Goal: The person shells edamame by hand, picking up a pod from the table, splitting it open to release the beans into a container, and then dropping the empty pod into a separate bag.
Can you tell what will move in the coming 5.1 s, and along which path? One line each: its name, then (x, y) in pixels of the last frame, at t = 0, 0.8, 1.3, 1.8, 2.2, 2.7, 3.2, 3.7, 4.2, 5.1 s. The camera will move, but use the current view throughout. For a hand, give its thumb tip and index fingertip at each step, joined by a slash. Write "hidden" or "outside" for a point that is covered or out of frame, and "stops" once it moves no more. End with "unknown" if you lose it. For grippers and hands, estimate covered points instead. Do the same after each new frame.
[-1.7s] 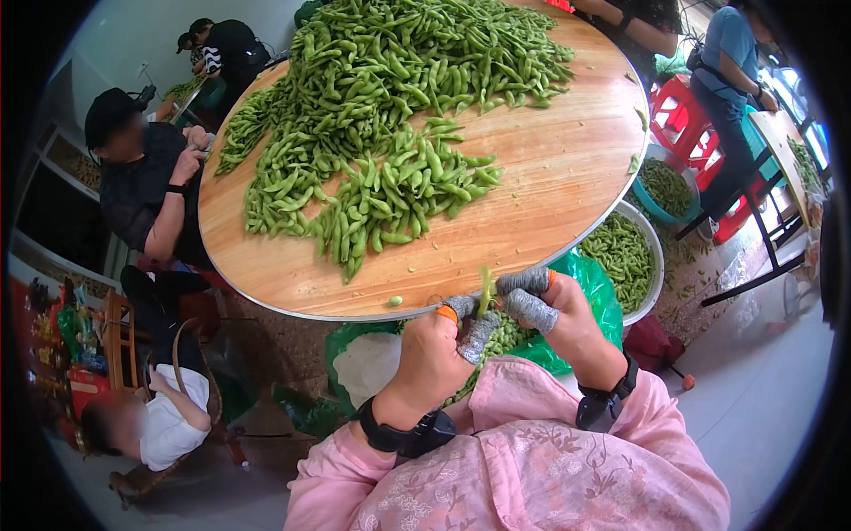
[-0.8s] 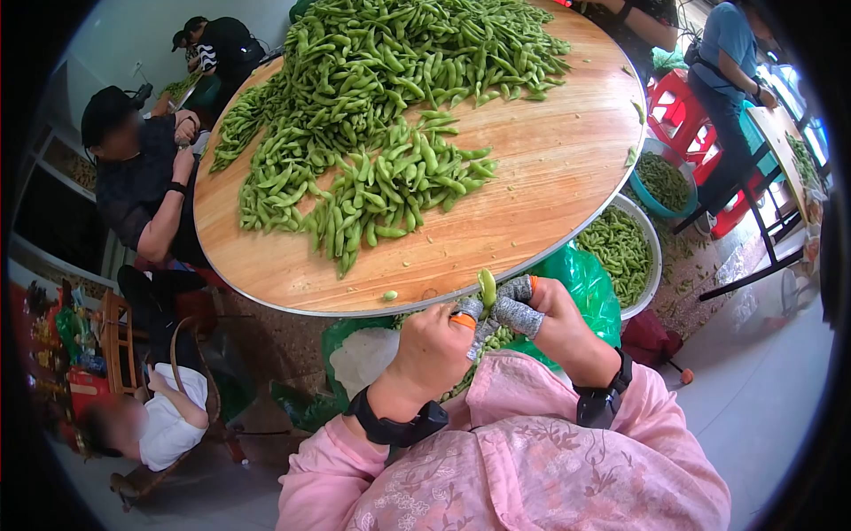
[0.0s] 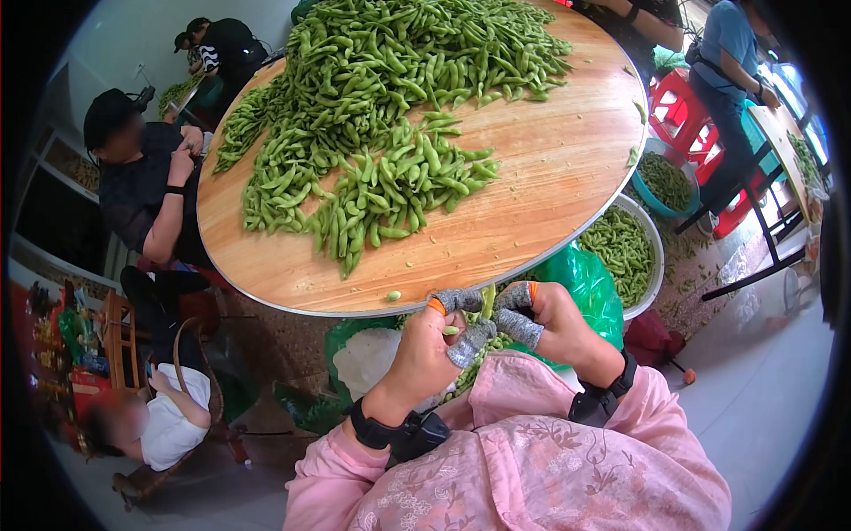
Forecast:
green edamame pod: hidden hidden hidden hidden hidden (459, 281) (480, 303) (468, 304) (466, 324) hidden
left hand: (471, 328)/(476, 306) (472, 329)/(480, 314) (407, 307)/(411, 288) (378, 243)/(383, 224) (385, 242)/(381, 225) (453, 300)/(447, 271) (473, 325)/(468, 297) (460, 321)/(454, 294) (455, 320)/(471, 318) (488, 341)/(487, 315)
right hand: (498, 324)/(492, 317) (507, 310)/(504, 303) (646, 257)/(646, 252) (506, 277)/(494, 253) (559, 254)/(566, 252) (536, 295)/(519, 284) (500, 300)/(487, 307) (481, 298)/(475, 297) (479, 330)/(470, 324) (543, 283)/(542, 274)

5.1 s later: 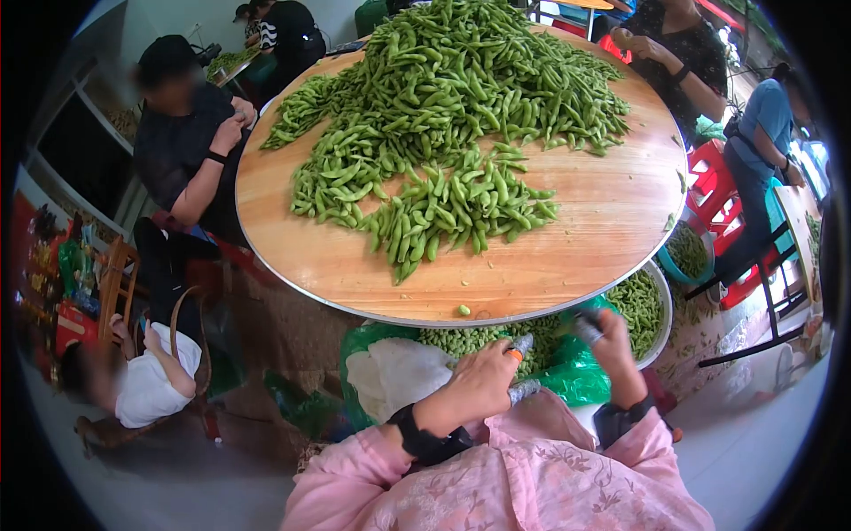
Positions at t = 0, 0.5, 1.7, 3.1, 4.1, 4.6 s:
green edamame pod: hidden hidden (518, 299) (521, 300) (556, 333) (553, 335)
left hand: (523, 367)/(527, 343) (473, 249)/(465, 248) (512, 355)/(529, 328) (505, 300)/(505, 283) (538, 351)/(539, 352) (543, 345)/(548, 339)
right hand: (576, 323)/(576, 314) (620, 314)/(619, 311) (560, 325)/(547, 339) (657, 312)/(659, 304) (572, 333)/(559, 336) (567, 343)/(557, 337)

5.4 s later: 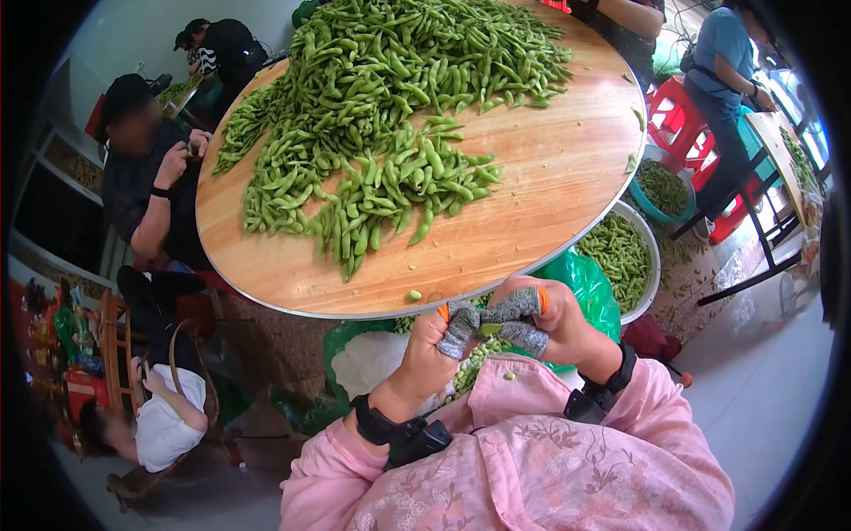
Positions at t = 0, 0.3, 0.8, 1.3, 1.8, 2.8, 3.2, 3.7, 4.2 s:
green edamame pod: (491, 328) (487, 305) (473, 325) (486, 313) (481, 314) hidden hidden hidden hidden
green edamame pod: (423, 226) (423, 226) (423, 226) (423, 226) (423, 226) (431, 238) (435, 244) (493, 291) (506, 334)
left hand: (475, 327)/(484, 317) (473, 329)/(478, 303) (455, 303)/(468, 318) (490, 334)/(497, 317) (468, 328)/(483, 312) (430, 231)/(421, 211) (445, 249)/(437, 226) (481, 297)/(479, 275) (505, 350)/(509, 336)
right hand: (498, 330)/(496, 318) (495, 313)/(488, 307) (493, 339)/(485, 323) (494, 330)/(484, 315) (491, 315)/(481, 312) (645, 243)/(650, 237) (527, 279)/(519, 260) (510, 297)/(498, 283) (546, 300)/(533, 308)

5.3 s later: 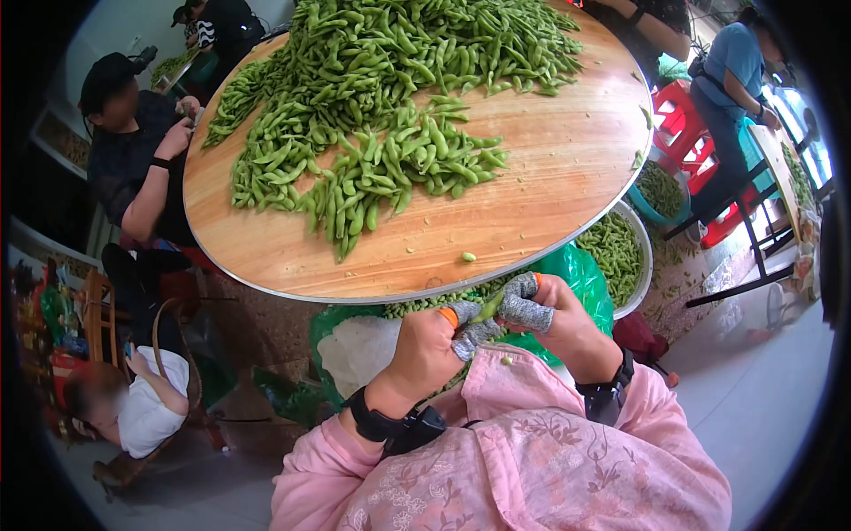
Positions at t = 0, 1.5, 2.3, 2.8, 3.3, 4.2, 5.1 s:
green edamame pod: hidden hidden (439, 222) (493, 275) (494, 288) (483, 313) hidden
green edamame pod: hidden hidden hidden (440, 229) (440, 229) (440, 229) (481, 263)
left hand: (492, 327)/(487, 318) (481, 184)/(464, 168) (433, 238)/(417, 224) (470, 299)/(461, 278) (470, 320)/(469, 291) (472, 329)/(483, 315) (468, 282)/(463, 252)
right hand: (507, 306)/(498, 312) (620, 253)/(622, 236) (520, 278)/(513, 259) (515, 275)/(498, 293) (510, 284)/(502, 298) (495, 320)/(486, 317) (517, 277)/(504, 281)

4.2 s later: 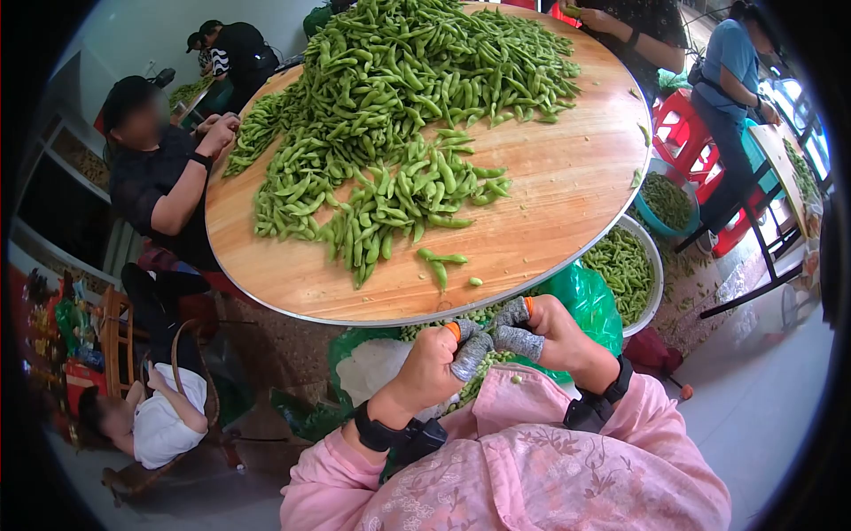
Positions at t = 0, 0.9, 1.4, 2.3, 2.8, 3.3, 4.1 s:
green edamame pod: (445, 258) (483, 286) (495, 307) hidden hidden hidden hidden
green edamame pod: (439, 273) (439, 273) (439, 273) (439, 273) (474, 268) (501, 315) (506, 313)
left hand: (479, 346)/(488, 334) (472, 304)/(468, 277) (495, 333)/(488, 305) (473, 333)/(483, 303) (457, 290)/(460, 293) (483, 346)/(493, 335) (490, 344)/(487, 312)
right hand: (498, 337)/(490, 335) (516, 298)/(504, 302) (502, 313)/(498, 322) (594, 297)/(588, 288) (536, 293)/(527, 290) (522, 305)/(510, 320) (523, 304)/(514, 317)

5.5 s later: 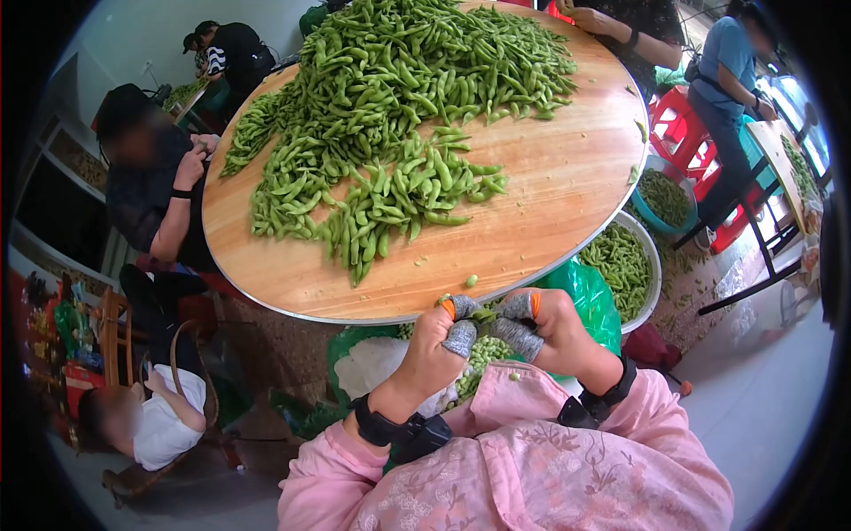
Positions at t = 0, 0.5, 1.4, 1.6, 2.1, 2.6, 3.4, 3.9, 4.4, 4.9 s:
green edamame pod: hidden hidden (485, 285) (494, 283) (502, 305) (498, 308) (490, 315) (564, 279) hidden hidden
left hand: (469, 328)/(483, 319) (456, 299)/(466, 284) (475, 288)/(474, 274) (478, 317)/(474, 301) (466, 342)/(457, 327) (490, 331)/(483, 338) (489, 332)/(495, 323) (468, 336)/(483, 317) (427, 234)/(430, 228) (494, 293)/(490, 280)
right hand: (499, 334)/(493, 324) (632, 255)/(637, 247) (505, 270)/(495, 279) (523, 278)/(509, 281) (529, 292)/(516, 305) (521, 300)/(512, 305) (499, 326)/(491, 320) (579, 272)/(577, 262) (620, 263)/(621, 250) (512, 278)/(497, 256)

